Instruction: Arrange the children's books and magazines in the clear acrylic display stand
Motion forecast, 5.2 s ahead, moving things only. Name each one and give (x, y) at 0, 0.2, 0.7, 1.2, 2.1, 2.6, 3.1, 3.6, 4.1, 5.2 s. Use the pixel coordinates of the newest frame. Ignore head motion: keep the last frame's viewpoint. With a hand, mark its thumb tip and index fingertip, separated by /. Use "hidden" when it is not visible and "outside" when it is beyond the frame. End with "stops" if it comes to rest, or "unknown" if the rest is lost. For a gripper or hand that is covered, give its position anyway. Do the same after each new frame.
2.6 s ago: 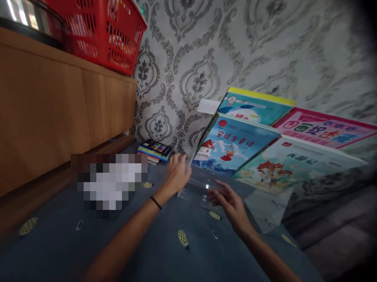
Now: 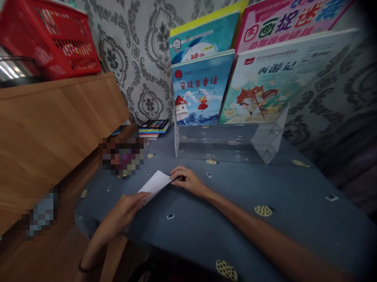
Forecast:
white booklet with gray line pattern: (154, 186) (152, 190) (163, 174) (164, 160) (170, 157) (169, 158) (168, 159) (168, 161) (169, 162) (168, 168)
left hand: (146, 201)/(156, 195) (142, 194)/(149, 189) (147, 176)/(150, 171) (154, 159)/(162, 158) (164, 169)/(169, 165) (163, 166)/(169, 165) (163, 166)/(169, 164) (163, 167)/(169, 165) (164, 168)/(170, 168) (158, 163)/(163, 164)
right hand: (170, 182)/(170, 182) (173, 179)/(175, 182) (177, 173)/(174, 175) (178, 163)/(183, 173) (182, 167)/(187, 178) (183, 166)/(187, 179) (182, 167)/(185, 179) (181, 169)/(178, 172) (183, 167)/(179, 169) (183, 168)/(185, 179)

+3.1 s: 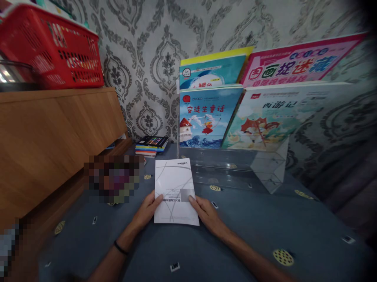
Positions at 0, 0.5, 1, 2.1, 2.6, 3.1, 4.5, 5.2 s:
white booklet with gray line pattern: (175, 190) (175, 192) (176, 193) (173, 199) (185, 209) (200, 218) (200, 190) (208, 184)
left hand: (164, 194)/(169, 189) (164, 195)/(170, 191) (165, 197)/(170, 194) (159, 190)/(163, 189) (171, 198)/(174, 201) (185, 201)/(183, 207) (218, 218)/(225, 235) (194, 192)/(187, 203)
right hand: (187, 196)/(189, 211) (186, 199)/(180, 200) (187, 197)/(181, 196) (189, 199)/(190, 212) (201, 188)/(196, 199) (221, 182)/(216, 189) (230, 189)/(229, 193) (235, 202)/(236, 181)

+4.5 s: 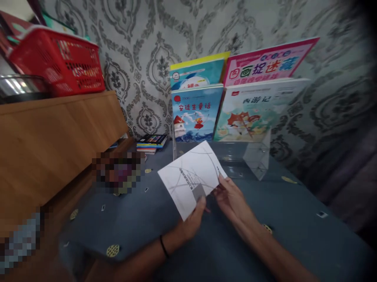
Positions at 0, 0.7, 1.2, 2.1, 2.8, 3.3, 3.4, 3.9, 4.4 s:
white booklet with gray line pattern: (192, 177) (197, 171) (201, 184) (250, 126) (245, 136) stops
left hand: (205, 197)/(212, 212) (183, 176)/(180, 186) (190, 191)/(184, 200) (225, 137)/(222, 143) (227, 138)/(227, 141) stops
right hand: (217, 175)/(218, 178) (218, 183)/(221, 167) (222, 184)/(218, 192) (284, 126)/(275, 125) (277, 134)/(269, 131) (280, 134)/(272, 131) (280, 133)/(273, 131) (279, 134)/(275, 128) (275, 136)/(269, 127)

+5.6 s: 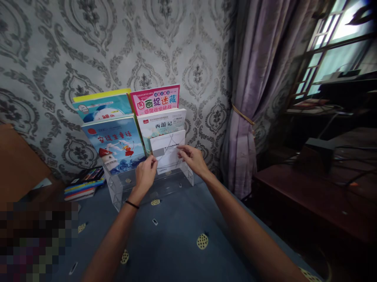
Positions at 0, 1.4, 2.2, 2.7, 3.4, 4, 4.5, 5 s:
white booklet with gray line pattern: (168, 150) (168, 167) stops
purple and black magazine with pink title band: (27, 255) outside outside outside outside outside outside outside
left hand: (156, 163)/(157, 164) (18, 247)/(14, 241) (46, 266)/(40, 258) (42, 270)/(37, 254) outside outside outside/(82, 261) (100, 275)/(100, 247)

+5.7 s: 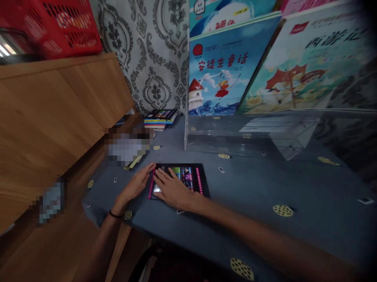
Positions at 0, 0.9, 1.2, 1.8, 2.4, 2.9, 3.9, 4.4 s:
purple and black magazine with pink title band: (178, 182) (177, 182) (179, 182) (179, 183) (191, 178) (198, 194) (198, 191) (194, 191)
left hand: (149, 174)/(155, 163) (154, 178)/(156, 166) (160, 202)/(163, 180) (153, 201)/(167, 181) (165, 188)/(166, 189) (175, 187)/(170, 196) (174, 191)/(179, 182) (173, 184)/(180, 183)
right hand: (154, 193)/(153, 178) (190, 210)/(182, 189) (192, 209)/(185, 188) (193, 208)/(185, 188) (210, 185)/(205, 168) (220, 173)/(215, 172) (186, 175)/(191, 160) (190, 212)/(190, 184)

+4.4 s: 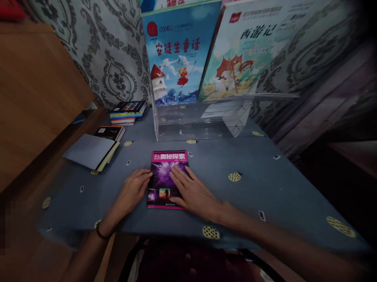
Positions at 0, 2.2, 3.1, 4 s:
purple and black magazine with pink title band: (169, 179) (238, 135) (273, 39) (239, 82)
left hand: (148, 178)/(155, 175) (227, 118)/(216, 119) (249, 39)/(246, 34) (219, 81)/(219, 85)

